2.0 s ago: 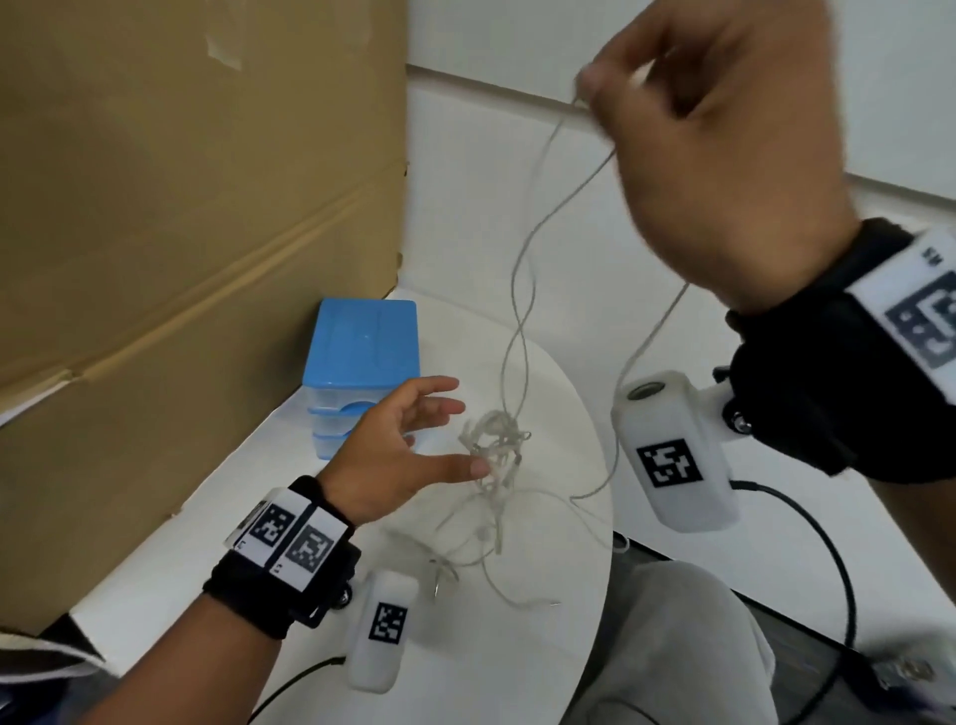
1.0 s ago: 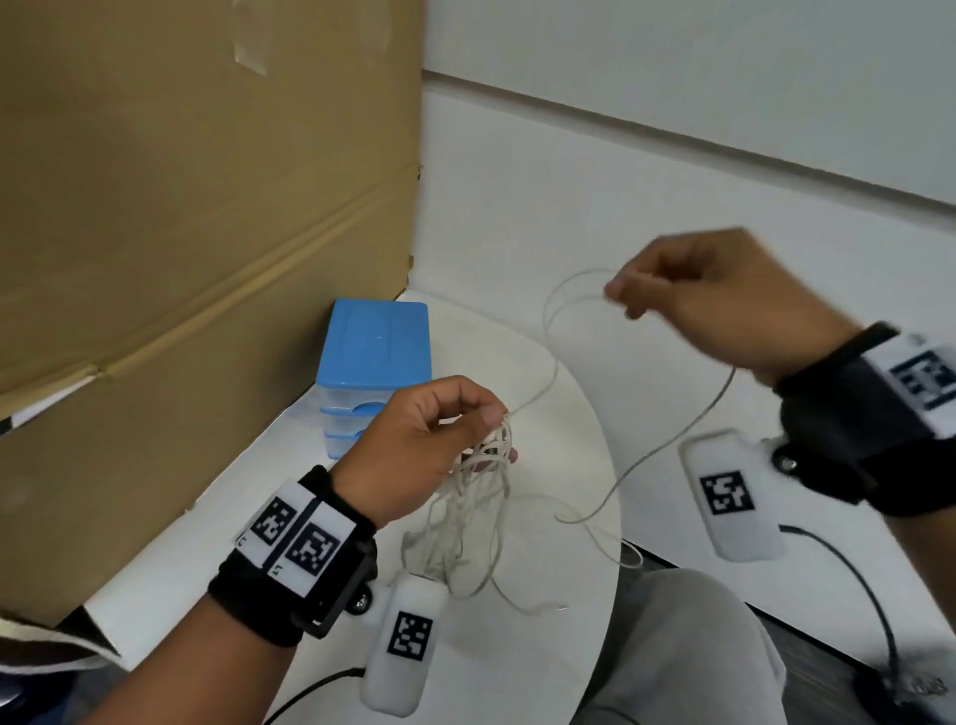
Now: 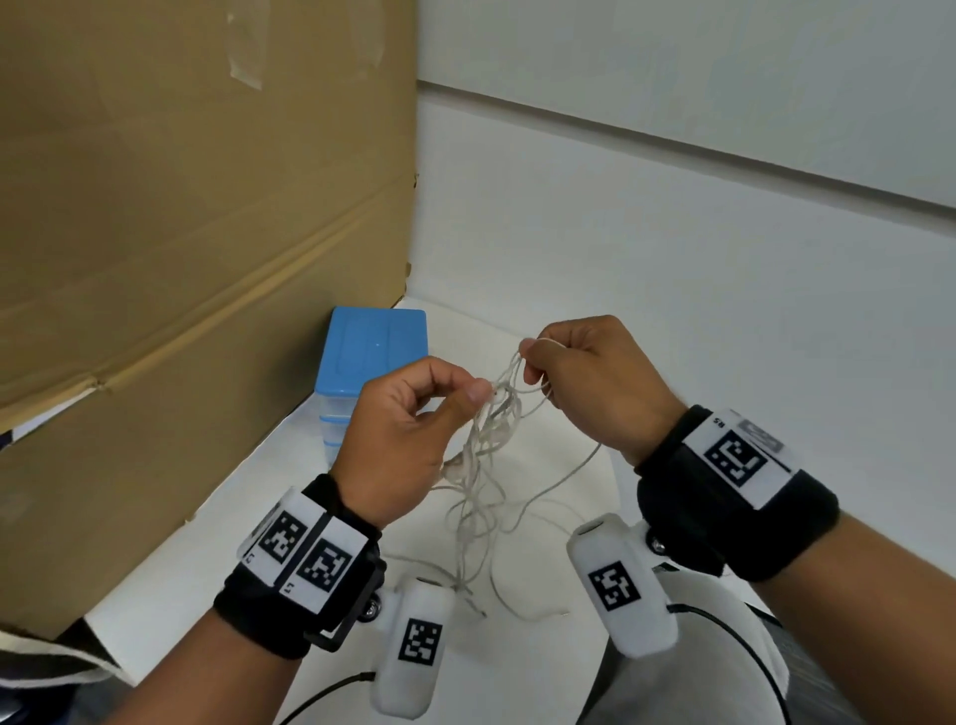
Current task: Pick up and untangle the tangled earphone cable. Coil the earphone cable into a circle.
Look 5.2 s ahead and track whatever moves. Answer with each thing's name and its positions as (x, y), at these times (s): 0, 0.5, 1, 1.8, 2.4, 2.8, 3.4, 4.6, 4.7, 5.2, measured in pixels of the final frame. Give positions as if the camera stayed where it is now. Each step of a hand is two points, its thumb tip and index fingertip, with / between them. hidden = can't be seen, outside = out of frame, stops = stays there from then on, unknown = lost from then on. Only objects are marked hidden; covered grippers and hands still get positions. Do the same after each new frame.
white earphone cable: (530, 381) (525, 371) (544, 374) (516, 400) (593, 327) (544, 404) (565, 483) (540, 496) (553, 478) (533, 470)
tangled bunch of white cables: (481, 471) (482, 479) (471, 486) (469, 516) (481, 564) stops
left hand: (480, 386)/(480, 396) (500, 400)/(494, 383) (501, 420)/(504, 408) (498, 418)/(502, 416) (454, 440)/(460, 414) (544, 402)/(494, 348) (554, 460)/(561, 514) (521, 485)/(532, 520) (517, 485)/(530, 514) (519, 461)/(531, 483)
right hand: (524, 342)/(534, 387) (517, 323)/(510, 364) (532, 328)/(534, 373) (494, 370)/(490, 408) (565, 274)/(573, 315) (509, 336)/(537, 340) (566, 436)/(527, 432) (540, 503)/(516, 475) (576, 477)/(557, 472) (535, 471)/(524, 473)

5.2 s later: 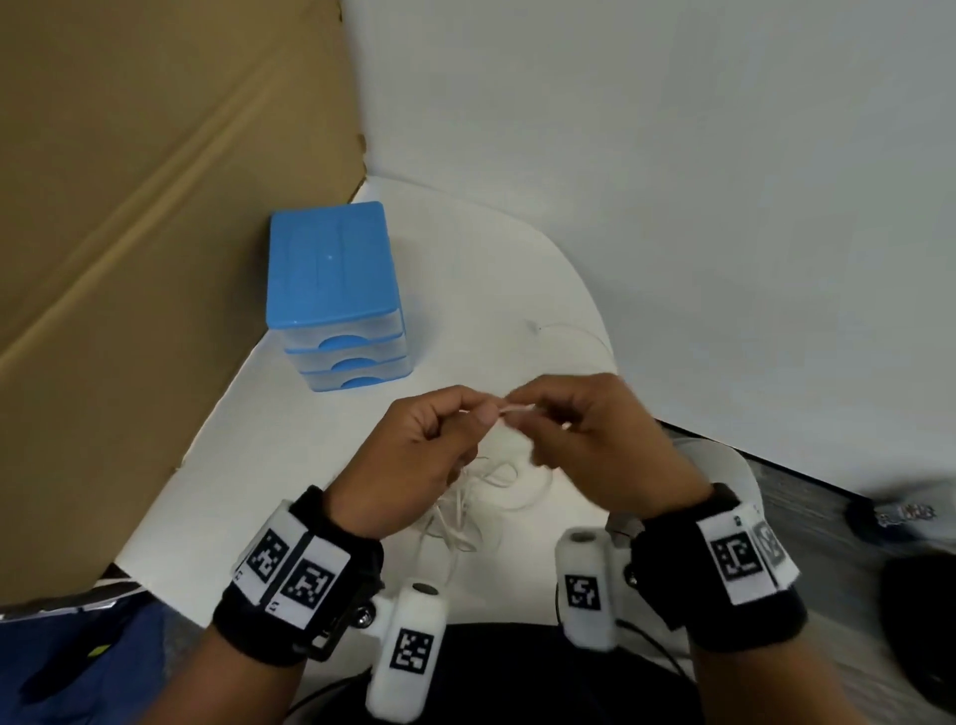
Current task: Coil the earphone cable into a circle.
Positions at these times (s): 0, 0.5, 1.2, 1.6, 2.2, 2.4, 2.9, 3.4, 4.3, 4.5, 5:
white earphone cable: (508, 410) (493, 413) (570, 344) (483, 380) (448, 437) (445, 452) (474, 410) (495, 413) (457, 379) (436, 417) (382, 333)
left hand: (488, 407)/(506, 423) (501, 412)/(514, 375) (444, 385)/(459, 423) (440, 370)/(469, 399) (438, 372)/(460, 367) (430, 374)/(449, 366) (469, 394)/(503, 392) (473, 407)/(498, 413) (441, 362)/(478, 347) (439, 363)/(461, 361) (357, 311)/(396, 315)
right hand: (511, 408)/(498, 412) (492, 418)/(496, 444) (620, 330)/(604, 328) (503, 384)/(490, 383) (454, 468)/(441, 473) (445, 488)/(445, 492) (530, 377)/(523, 381) (517, 416)/(508, 438) (487, 426)/(473, 440) (465, 526)/(443, 538) (476, 466)/(455, 485)

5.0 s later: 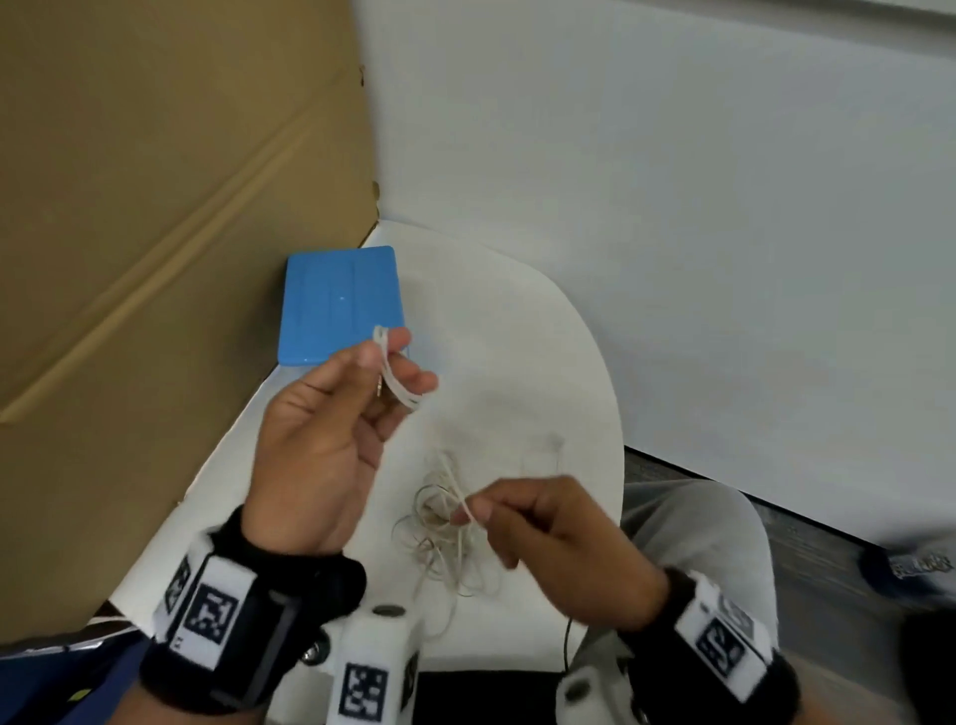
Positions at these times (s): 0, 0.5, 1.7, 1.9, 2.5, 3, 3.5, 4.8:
white earphone cable: (391, 377) (427, 398) (504, 437) (453, 417) (453, 451) (447, 457) (479, 445) (497, 489)
left hand: (370, 356)/(406, 361) (405, 370)/(450, 380) (483, 418)/(507, 460) (435, 381)/(465, 401) (428, 397)/(457, 445) (423, 388)/(443, 459) (464, 436)/(488, 461) (507, 504)/(525, 459)
right hand: (479, 509)/(458, 528) (499, 441)/(483, 457) (515, 430)/(505, 436) (468, 496)/(449, 500) (429, 499)/(418, 474) (452, 473)/(441, 470) (491, 434)/(489, 447) (503, 479)/(508, 494)

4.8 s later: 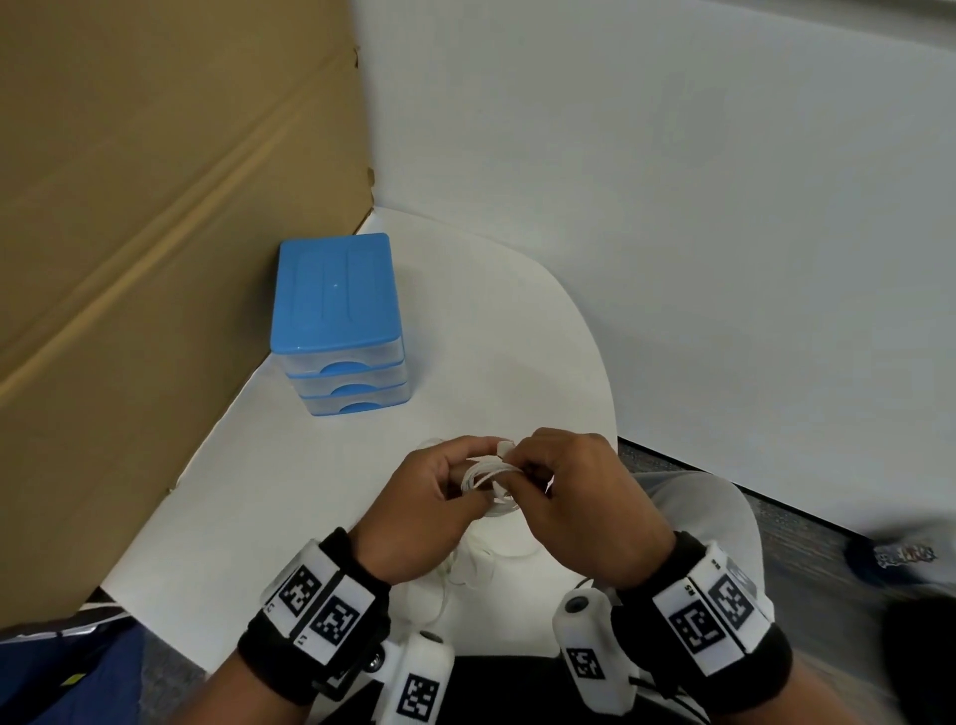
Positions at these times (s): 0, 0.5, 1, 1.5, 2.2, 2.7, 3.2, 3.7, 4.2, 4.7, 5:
white earphone cable: (490, 478) (492, 465) (488, 462) (481, 459) (493, 473) (503, 454) (493, 448) (511, 381) (507, 398) (510, 379) (506, 378)
left hand: (500, 494)/(518, 449) (494, 494)/(502, 436) (498, 464)/(512, 465) (479, 463)/(490, 452) (501, 525)/(498, 485) (499, 489)/(497, 455) (485, 473)/(491, 461) (445, 448)/(441, 432) (439, 457)/(439, 447) (425, 451)/(426, 446) (442, 442)/(442, 435)
right hand: (496, 469)/(501, 484) (510, 460)/(501, 467) (511, 449)/(502, 452) (499, 444)/(477, 443) (509, 450)/(492, 454) (520, 436)/(508, 443) (508, 450)/(510, 433) (523, 377)/(528, 371) (511, 388)/(506, 381) (531, 381)/(536, 370) (517, 376)/(522, 372)

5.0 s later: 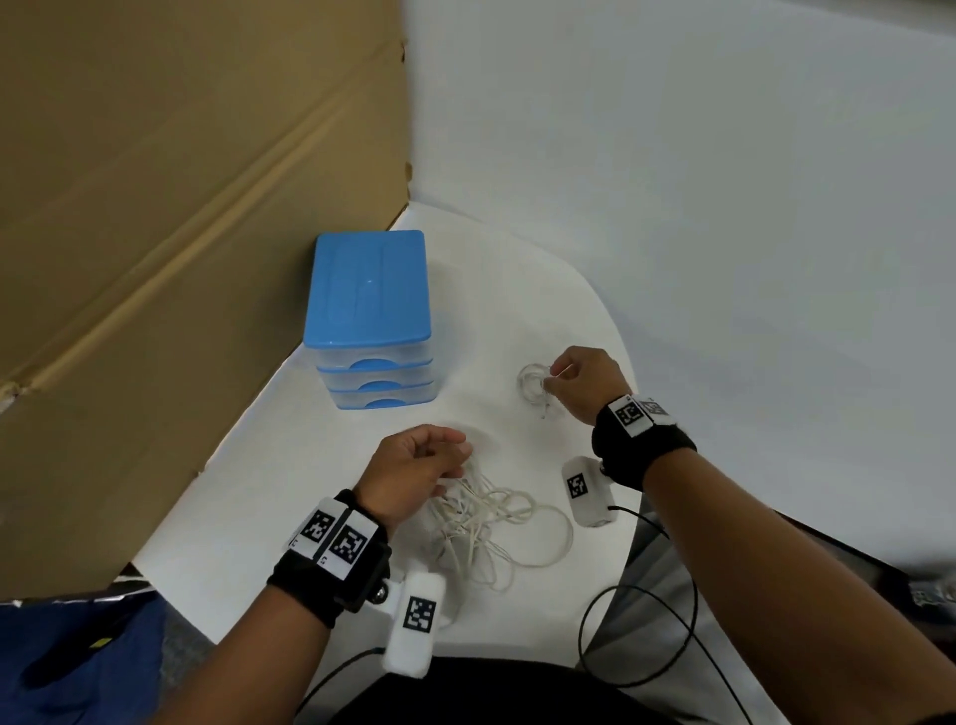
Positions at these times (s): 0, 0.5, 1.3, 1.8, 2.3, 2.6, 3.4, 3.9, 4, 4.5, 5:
white earphone cable: (535, 384) (539, 390) (547, 401) (548, 405) (524, 386) (536, 380) (566, 367) (557, 361) (563, 356) (564, 343) (564, 347)
left hand: (468, 447)/(468, 439) (534, 377)/(532, 375) (549, 401)/(546, 393) (549, 414)/(549, 390) (529, 365)/(537, 357) (541, 359)/(552, 345) (557, 359)/(560, 335) (553, 352)/(567, 334) (554, 347)/(572, 329) (553, 333)/(565, 311) (558, 334)/(565, 319)
right hand: (545, 382)/(551, 379) (535, 385)/(537, 387) (563, 422)/(574, 424) (564, 418)/(578, 411) (568, 389)/(572, 383) (551, 403)/(554, 407) (577, 380)/(577, 385) (569, 372)/(563, 368) (573, 364)/(565, 359) (579, 354)/(564, 347) (578, 350)/(567, 349)

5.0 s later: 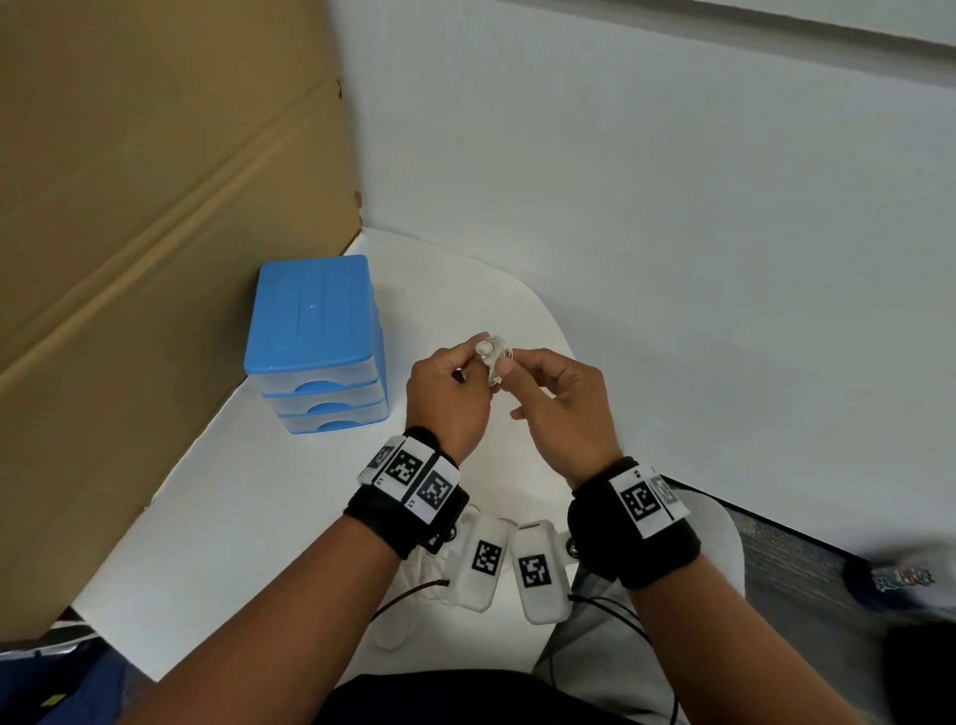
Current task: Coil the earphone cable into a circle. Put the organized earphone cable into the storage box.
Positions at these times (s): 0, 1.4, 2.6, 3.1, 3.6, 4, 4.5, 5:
white earphone cable: (493, 357) (497, 387) (501, 427) (484, 408) (483, 413) (483, 413) (483, 413) hidden
tangled bunch of white cables: (418, 583) (418, 583) (418, 583) (418, 583) (418, 583) (398, 587) (363, 559) (377, 520)
left hand: (489, 346)/(496, 331) (493, 379)/(496, 359) (491, 433)/(491, 427) (485, 408)/(470, 408) (427, 453)/(419, 456) (393, 549)/(381, 535) (326, 405)/(327, 430) (400, 449)/(394, 433)
right hand: (503, 360)/(494, 359) (513, 393)/(520, 365) (508, 431)/(513, 434) (482, 404)/(495, 398) (498, 417)/(507, 433) (427, 516)/(431, 506) (455, 504)/(468, 498) (430, 411)/(464, 434)

